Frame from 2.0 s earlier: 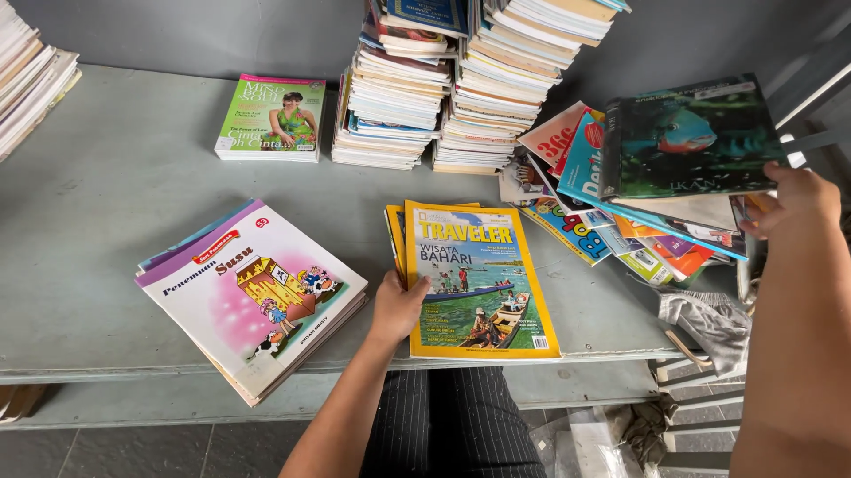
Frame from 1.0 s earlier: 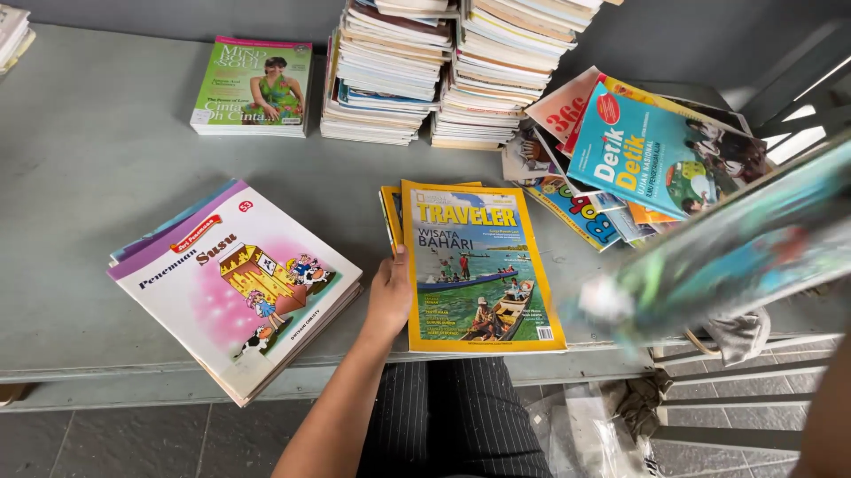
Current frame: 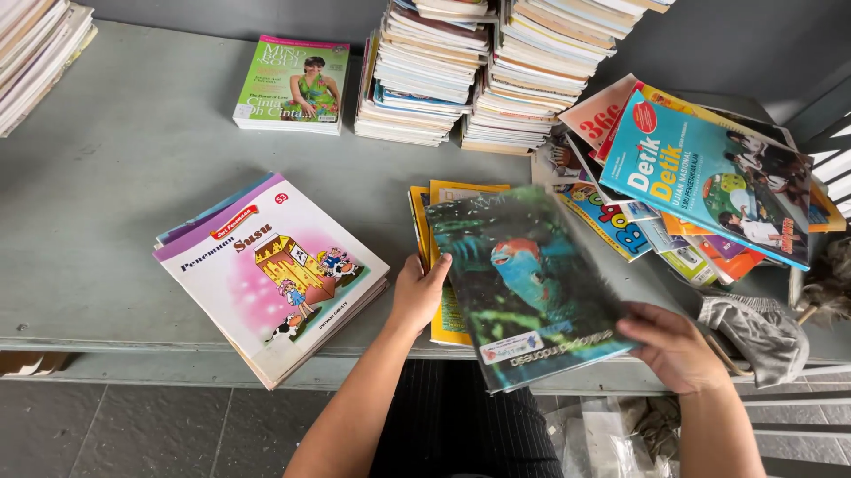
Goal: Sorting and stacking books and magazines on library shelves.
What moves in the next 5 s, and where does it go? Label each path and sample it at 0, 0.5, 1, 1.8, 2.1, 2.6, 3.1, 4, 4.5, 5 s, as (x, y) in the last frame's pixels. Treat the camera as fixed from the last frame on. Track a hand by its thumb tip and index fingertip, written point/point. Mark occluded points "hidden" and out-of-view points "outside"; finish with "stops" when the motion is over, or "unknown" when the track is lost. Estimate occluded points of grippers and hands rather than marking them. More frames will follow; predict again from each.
yellow Traveler Wisata Bahari magazine bundle: (445, 266) (445, 266) (445, 266) (568, 148) (578, 155) (567, 197) (556, 155) (489, 355) stops
dark green fish encyclopedia: (527, 285) (624, 210) (532, 287) (535, 277) (541, 247) (536, 255) (528, 229) (415, 336) stops
blue Detik Detik textbook: (707, 175) (707, 175) (707, 175) (707, 175) (707, 175) (707, 175) (707, 175) (709, 176) (521, 257) (477, 255)
left hand: (446, 259)/(439, 270) (418, 249)/(434, 252) (419, 236)/(425, 257) (490, 296)/(454, 232) (481, 267)/(447, 205) (500, 279)/(459, 222) (491, 247)/(450, 242) (442, 251)/(434, 270) (416, 222)/(414, 248) (431, 251)/(437, 261)
right hand: (632, 327)/(622, 307) (739, 188)/(780, 161) (462, 168)/(459, 166) (585, 267)/(602, 235) (578, 257)/(610, 218) (562, 267)/(591, 238) (542, 255)/(564, 232) (780, 272)/(776, 251) (445, 304)/(446, 285) (487, 289)/(502, 254)

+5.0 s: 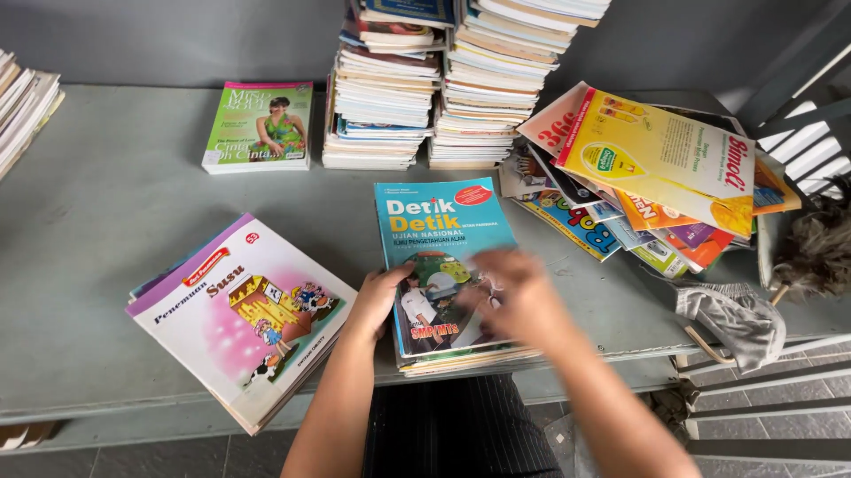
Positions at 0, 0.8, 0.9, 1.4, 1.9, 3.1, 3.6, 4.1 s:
blue Detik Detik textbook: (448, 266) (394, 186) stops
yellow Ummi magazine: (661, 159) (680, 144) (722, 149) (598, 235) (460, 267) (452, 270) stops
orange and black Naughty Pets magazine: (652, 212) (652, 212) (652, 212) (652, 212) (652, 212) (655, 206) (659, 205) (476, 265)
left hand: (406, 267)/(414, 276) (401, 263)/(406, 274) (402, 265)/(404, 275) (402, 256)/(397, 274) (392, 243)/(396, 271) (393, 267)/(407, 276) (397, 266)/(406, 279) (384, 245)/(396, 266)
right hand: (458, 298)/(468, 263) (802, 156)/(792, 146) (847, 146)/(826, 147) (553, 139)/(543, 139) (529, 256)/(548, 252) (599, 220)/(602, 221) (727, 267)/(723, 251) (427, 310)/(424, 307)

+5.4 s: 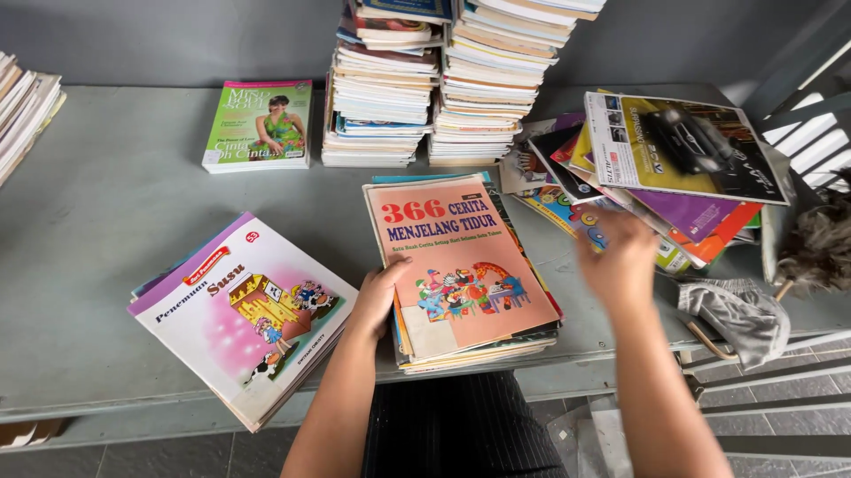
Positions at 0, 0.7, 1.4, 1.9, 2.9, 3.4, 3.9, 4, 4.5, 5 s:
Traveler Imaji Dua Masa magazine: (685, 146) (709, 95) (542, 183) (448, 257) (425, 189) stops
purple princess storybook: (685, 212) (685, 212) (685, 212) (685, 212) (685, 159) (473, 233) (463, 265) stops
rabbit storybook with yellow back: (582, 149) (582, 149) (582, 149) (582, 149) (582, 149) (582, 149) (582, 149) (582, 149) (641, 153) (526, 96)
left hand: (418, 258)/(411, 268) (405, 266)/(413, 264) (405, 256)/(415, 263) (382, 244)/(406, 252) (400, 258)/(409, 257) (393, 248)/(411, 253) (415, 252)/(416, 264) (407, 254)/(418, 262) stops
right hand: (569, 233)/(577, 216) (782, 124)/(774, 114) (675, 245)/(693, 232) (437, 372)/(427, 316) (749, 213)/(743, 196) (569, 263)/(561, 236) (608, 210)/(627, 191) (634, 194)/(660, 167) (674, 180)/(671, 174) (706, 150)/(685, 148)

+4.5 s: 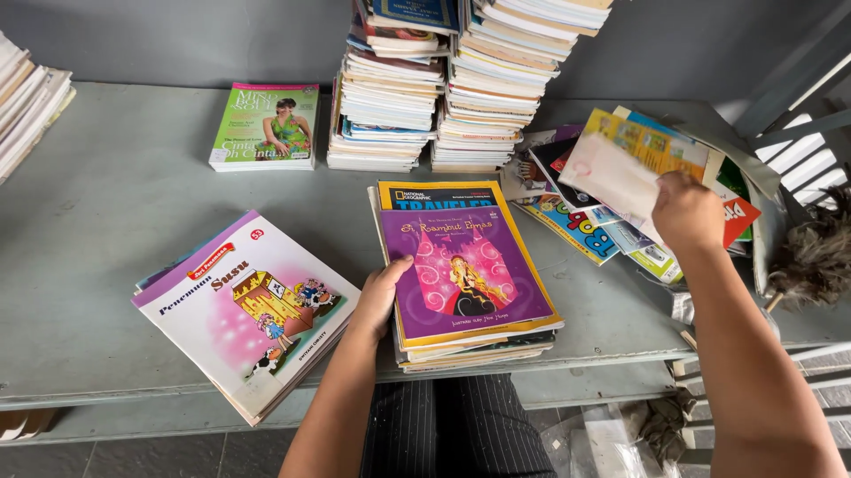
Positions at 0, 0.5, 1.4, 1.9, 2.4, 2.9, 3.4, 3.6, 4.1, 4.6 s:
Traveler Imaji Dua Masa magazine: (445, 198) (445, 198) (445, 198) (445, 198) (445, 198) (445, 198) (445, 198) (445, 198) (445, 198) (451, 171)
rabbit storybook with yellow back: (636, 166) (525, 112) (457, 281) (457, 281) (457, 281) hidden hidden hidden hidden hidden
blue and cream paperback: (661, 126) (655, 138) (646, 158) (646, 162) (550, 188) (467, 263) (467, 263) hidden hidden hidden
colorful Square One picture book: hidden hidden (572, 150) (654, 243) (617, 228) (585, 216) (636, 150) (477, 253) (474, 272) (473, 287)
left hand: (404, 261)/(416, 268) (406, 259)/(415, 270) (414, 272)/(414, 273) (414, 271)/(414, 273) (413, 245)/(407, 270) (418, 266)/(411, 275) (409, 264)/(409, 272) (394, 236)/(417, 263) (420, 268)/(412, 270) (417, 292)/(410, 268)
right hand: (670, 189)/(667, 183) (701, 161)/(680, 159) (645, 209)/(675, 187) (777, 165)/(777, 167) (596, 256)/(593, 271) (589, 272)/(603, 295) (703, 196)/(708, 181) (547, 231)/(543, 221) (524, 252)/(524, 253) (534, 269)/(521, 267)

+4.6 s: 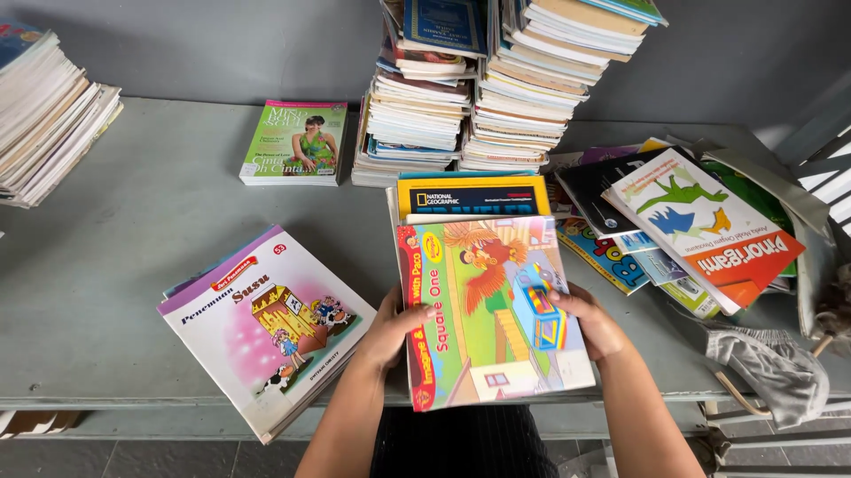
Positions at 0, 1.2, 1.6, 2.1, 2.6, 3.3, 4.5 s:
blue Detik Detik textbook: hidden (546, 194) (527, 194) (541, 189) (538, 191) (535, 188) (531, 183)
Traveler Imaji Dua Masa magazine: (472, 198) (568, 272) (561, 271) (569, 321) (552, 307) (547, 254) (569, 293)
left hand: (435, 316)/(429, 291) (477, 320)/(440, 268) (460, 335)/(434, 290) (469, 342)/(442, 306) (470, 339)/(440, 303) stops
right hand: (555, 297)/(541, 294) (523, 326)/(549, 303) (517, 339)/(548, 307) (520, 345)/(554, 316) (520, 338)/(554, 311) (517, 336)/(549, 311) (513, 338)/(547, 312)

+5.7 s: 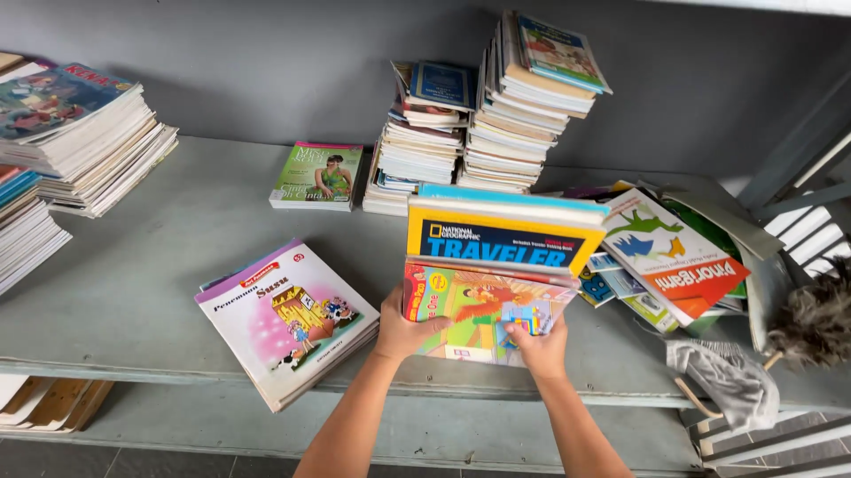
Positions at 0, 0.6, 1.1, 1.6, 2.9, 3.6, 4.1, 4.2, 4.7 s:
blue Detik Detik textbook: (508, 198) (514, 242) (505, 244) (563, 114) hidden hidden hidden hidden hidden
Traveler Imaji Dua Masa magazine: (503, 242) (504, 292) (506, 314) (575, 232) outside outside outside outside outside
colorful Square One picture book: (483, 312) (492, 350) (508, 400) (603, 405) outside outside outside outside outside
left hand: (457, 322)/(426, 293) (445, 345)/(417, 298) (442, 421)/(378, 346) (536, 470)/(391, 343) outside outside outside outside outside
right hand: (496, 328)/(527, 310) (522, 370)/(550, 334) (558, 420)/(590, 355) (649, 409)/(661, 371) outside outside outside outside outside

